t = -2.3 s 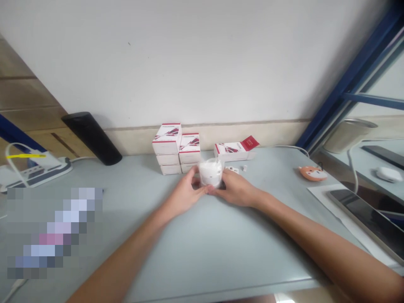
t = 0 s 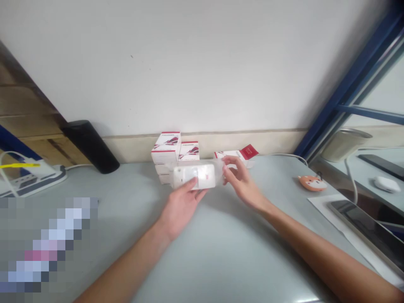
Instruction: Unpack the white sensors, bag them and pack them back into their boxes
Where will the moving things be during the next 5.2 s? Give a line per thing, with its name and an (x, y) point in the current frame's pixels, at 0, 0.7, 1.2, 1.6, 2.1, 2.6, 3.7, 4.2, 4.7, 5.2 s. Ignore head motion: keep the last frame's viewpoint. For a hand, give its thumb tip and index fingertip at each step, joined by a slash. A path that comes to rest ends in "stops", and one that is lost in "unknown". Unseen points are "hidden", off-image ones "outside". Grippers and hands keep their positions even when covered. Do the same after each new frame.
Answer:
white motion sensor: (195, 177) (211, 177) (212, 183) (207, 187) (208, 188) (210, 183) (211, 178) (215, 176) (213, 177) (203, 179)
clear plastic bag: (199, 175) (213, 176) (213, 182) (209, 186) (210, 187) (211, 183) (210, 179) (213, 177) (212, 178) (203, 179)
left hand: (198, 176)/(197, 161) (211, 189)/(198, 169) (213, 197)/(205, 174) (210, 187)/(209, 188) (213, 196)/(211, 179) (209, 190)/(205, 179) (197, 176)/(204, 171) (211, 186)/(202, 174) (203, 180)/(203, 193) (186, 170)/(201, 191)
right hand: (223, 169)/(221, 165) (231, 162)/(231, 167) (225, 165)/(225, 171) (224, 171)/(226, 179) (225, 168)/(224, 182) (226, 177)/(228, 177) (226, 166)/(228, 175) (229, 162)/(232, 172) (226, 166)/(231, 174) (221, 172)/(225, 176)

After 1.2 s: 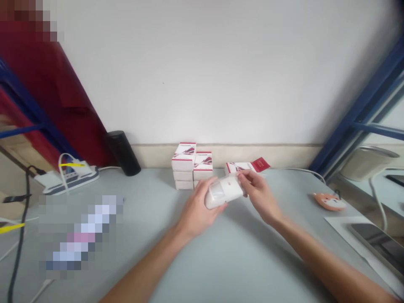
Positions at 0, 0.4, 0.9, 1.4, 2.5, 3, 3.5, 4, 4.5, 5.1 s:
white motion sensor: (225, 190) (220, 194) (221, 195) (223, 190) (224, 185) (228, 184) (226, 185) (217, 186) (217, 185) (221, 181)
clear plastic bag: (226, 189) (222, 193) (223, 194) (224, 190) (223, 186) (226, 185) (225, 186) (217, 186) (217, 185) (220, 182)
left hand: (226, 203)/(219, 182) (223, 193)/(222, 194) (226, 202)/(224, 187) (222, 196)/(218, 186) (212, 182)/(217, 179) (225, 192)/(216, 181) (217, 187)/(216, 198) (202, 176)/(214, 197) (201, 173)/(213, 190) (217, 190)/(205, 176)
right hand: (238, 174)/(238, 180) (237, 180)/(238, 188) (237, 177)/(236, 190) (238, 185)/(241, 185) (238, 175)/(240, 184) (242, 171)/(244, 181) (239, 175)/(243, 183) (234, 180)/(238, 185) (233, 179)/(232, 182) (238, 182)/(241, 185)

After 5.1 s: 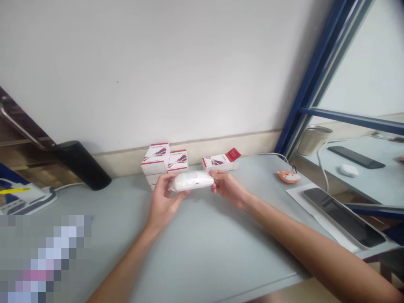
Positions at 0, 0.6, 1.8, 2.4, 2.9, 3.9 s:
white motion sensor: (193, 180) (186, 182) (238, 132) (244, 130) (205, 169) (200, 169)
clear plastic bag: (192, 181) (185, 182) (236, 131) (244, 128) (205, 165) (200, 164)
red and white sensor box: (217, 163) (217, 163) (217, 163) (214, 164) (194, 192) (195, 200)
left hand: (189, 189)/(177, 178) (176, 182)/(176, 185) (211, 141)/(211, 144) (216, 164)/(214, 160) (193, 201)/(193, 184) (190, 196)/(195, 184)
right hand: (209, 178)/(213, 180) (202, 179)/(208, 184) (250, 134)/(240, 128) (239, 145)/(245, 127) (211, 187)/(206, 173) (211, 187)/(202, 184)

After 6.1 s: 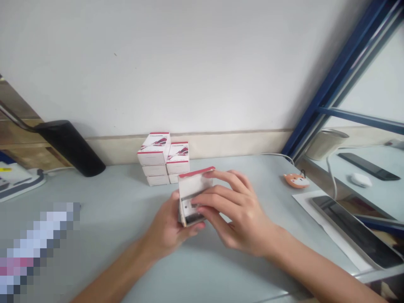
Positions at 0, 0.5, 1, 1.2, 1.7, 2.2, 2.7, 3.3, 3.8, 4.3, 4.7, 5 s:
red and white sensor box: hidden (192, 195) (196, 197) (199, 202) (199, 204) (194, 201) (198, 210) (196, 213) (187, 204) (195, 150) (173, 150) (175, 148)
white mounting bracket: (190, 205) (190, 196) (192, 196) (197, 199) (200, 203) (199, 200) (195, 204) hidden hidden hidden hidden hidden
small white mounting piece: hidden (235, 176) (210, 195) (211, 193) (209, 195) hidden hidden hidden hidden hidden hidden hidden
right hand: (206, 207)/(196, 206) (237, 176)/(234, 175) (222, 194)/(209, 194) (220, 194)/(207, 192) (212, 194)/(210, 178) (208, 198)/(206, 184) (205, 198)/(199, 185) (208, 200)/(199, 195) (194, 223)/(193, 179) (196, 169)/(197, 150) (168, 164)/(168, 143) (194, 173)/(198, 155)

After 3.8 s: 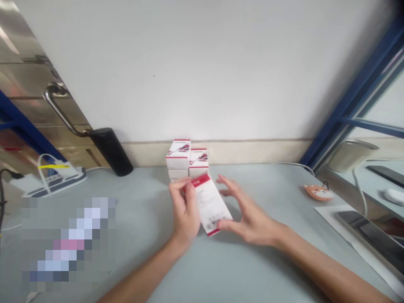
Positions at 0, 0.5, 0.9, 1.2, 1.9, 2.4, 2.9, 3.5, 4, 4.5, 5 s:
red and white sensor box: (210, 205) (217, 155) (196, 154) (198, 152) (276, 150) (281, 149) stops
red and white sensor box: (179, 154) (179, 154) (179, 154) (179, 154) (252, 150) (259, 150) (259, 151) (259, 148) (260, 148) (262, 145) (253, 146)
red and white sensor box: (178, 173) (178, 173) (178, 173) (178, 173) (257, 168) (266, 167) (268, 169) (268, 167) (276, 169) (268, 162) (268, 162)
red and white sensor box: (173, 181) (173, 181) (173, 181) (173, 181) (255, 178) (264, 176) (264, 179) (263, 176) (270, 178) (271, 180) (274, 182)
red and white sensor box: (199, 160) (199, 160) (199, 160) (199, 160) (272, 168) (276, 167) (277, 169) (277, 167) (281, 167) (285, 168) (285, 168)
red and white sensor box: (205, 179) (205, 179) (205, 179) (205, 179) (282, 176) (279, 176) (276, 177) (273, 176) (276, 177) (280, 176) (280, 176)
left hand: (191, 189)/(192, 187) (167, 168)/(162, 158) unknown
right hand: (220, 222)/(217, 182) (219, 173)/(221, 156) (193, 167)/(194, 148) (215, 176)/(217, 160) unknown

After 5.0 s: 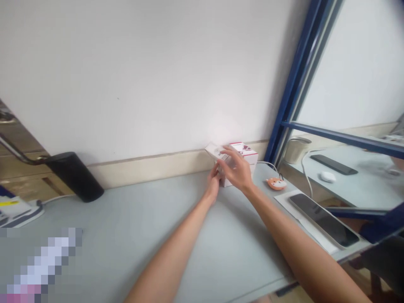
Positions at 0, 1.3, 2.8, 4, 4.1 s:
red and white sensor box: (218, 154) (195, 181) (197, 194) (192, 192) (191, 192)
right hand: (221, 160)/(220, 153) (198, 185)/(195, 176) (202, 178)/(196, 174) (203, 182)/(193, 184) (201, 183)/(193, 183)

